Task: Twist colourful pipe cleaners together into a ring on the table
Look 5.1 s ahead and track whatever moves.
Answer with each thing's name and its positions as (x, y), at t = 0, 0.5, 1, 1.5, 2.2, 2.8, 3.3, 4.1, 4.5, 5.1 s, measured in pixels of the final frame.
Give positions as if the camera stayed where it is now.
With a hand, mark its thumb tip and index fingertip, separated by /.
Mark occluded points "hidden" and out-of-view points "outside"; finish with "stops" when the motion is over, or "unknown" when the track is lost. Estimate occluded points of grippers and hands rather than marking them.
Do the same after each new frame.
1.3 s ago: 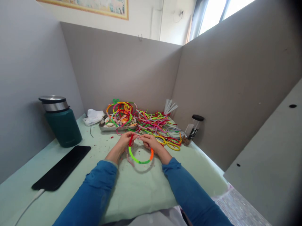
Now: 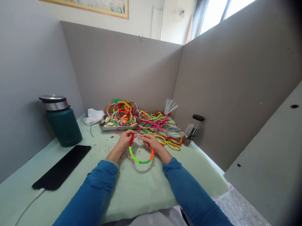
left hand: (138, 136)/(136, 134) (138, 136)/(136, 134) (138, 136)/(136, 135) (138, 136)/(137, 135) (138, 136)/(137, 135) (139, 135)/(137, 134) (141, 138)/(139, 138) (141, 140)/(140, 141) stops

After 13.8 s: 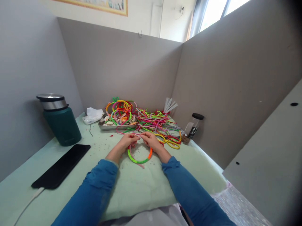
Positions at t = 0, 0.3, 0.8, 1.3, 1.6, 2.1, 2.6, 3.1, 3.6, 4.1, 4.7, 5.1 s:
left hand: (141, 138)/(137, 141) (142, 139)/(138, 141) (140, 139)/(137, 139) (138, 138)/(137, 136) (135, 130)/(137, 134) (137, 134)/(138, 134) (137, 137)/(136, 135) (135, 136)/(138, 136) (135, 135)/(138, 134) (137, 134)/(136, 139) (138, 135)/(137, 138) (138, 135)/(138, 138)

